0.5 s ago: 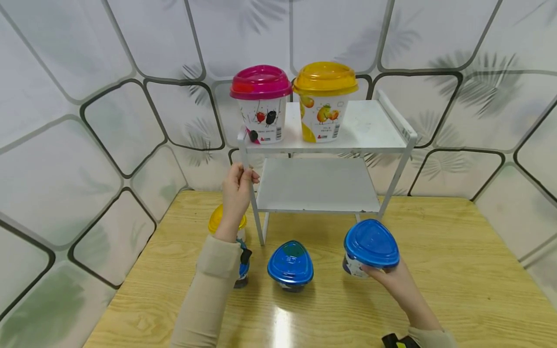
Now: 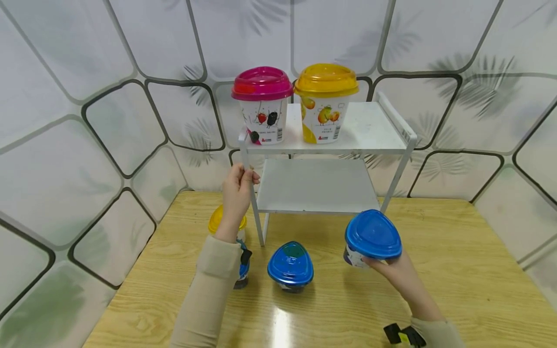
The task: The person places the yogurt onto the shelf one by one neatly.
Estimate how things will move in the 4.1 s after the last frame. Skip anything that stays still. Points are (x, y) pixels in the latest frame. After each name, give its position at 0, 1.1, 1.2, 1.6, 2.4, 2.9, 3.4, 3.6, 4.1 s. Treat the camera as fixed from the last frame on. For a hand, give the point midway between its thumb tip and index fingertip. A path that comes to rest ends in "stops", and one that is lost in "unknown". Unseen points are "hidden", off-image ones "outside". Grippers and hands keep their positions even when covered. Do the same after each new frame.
large blue-lidded yogurt cup: (372, 239) (375, 200) (377, 197) (386, 184) (408, 146) (406, 120) (402, 107) stops
right hand: (371, 240) (373, 205) (375, 202) (382, 188) (398, 153) (396, 127) (393, 112) (395, 107) (403, 102)

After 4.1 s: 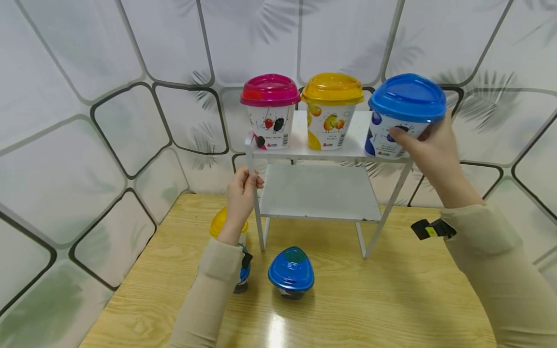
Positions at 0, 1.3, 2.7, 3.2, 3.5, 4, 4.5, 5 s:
left hand: (257, 175) (256, 176) (257, 175) (256, 175) (257, 175) (256, 175) (253, 194) (265, 214)
right hand: (407, 112) (401, 111) (392, 171) (395, 168) stops

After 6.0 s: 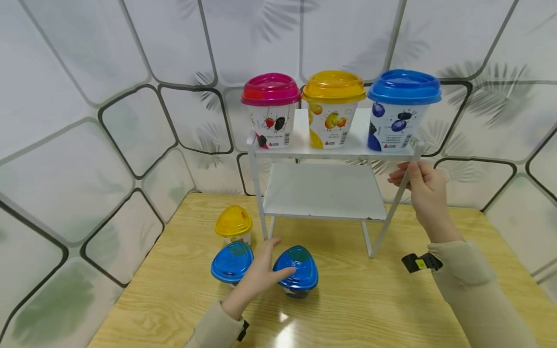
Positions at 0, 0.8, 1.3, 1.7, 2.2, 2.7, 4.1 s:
small blue-lidded yogurt cup: (296, 271) (296, 271) (295, 271) (294, 271) (295, 271) (299, 270) (310, 227)
left hand: (288, 252) (288, 264) (289, 269) (289, 272) (295, 272) (301, 270) (312, 229)

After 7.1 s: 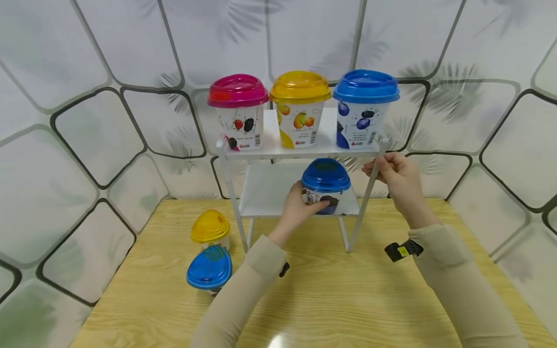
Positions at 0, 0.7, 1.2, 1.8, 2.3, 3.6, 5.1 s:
small blue-lidded yogurt cup: (325, 186) (342, 184) (346, 182) stops
left hand: (319, 190) (336, 187) (340, 185) (344, 185) (339, 185) (293, 220) (217, 243)

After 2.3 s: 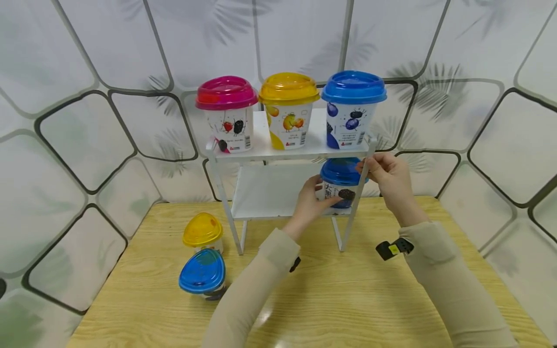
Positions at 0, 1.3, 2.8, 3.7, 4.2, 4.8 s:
left hand: (331, 185) (285, 221) (209, 246) (193, 270) (198, 276) (206, 276)

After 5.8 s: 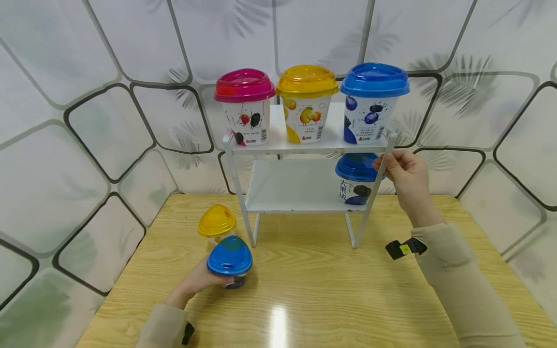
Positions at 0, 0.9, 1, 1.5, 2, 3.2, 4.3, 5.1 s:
small blue-lidded yogurt cup: (231, 261) (237, 256) (237, 255) (240, 251) (245, 246) hidden (255, 234) (261, 228)
left hand: (232, 263) (240, 254) (241, 254) (243, 249) (249, 244) unknown

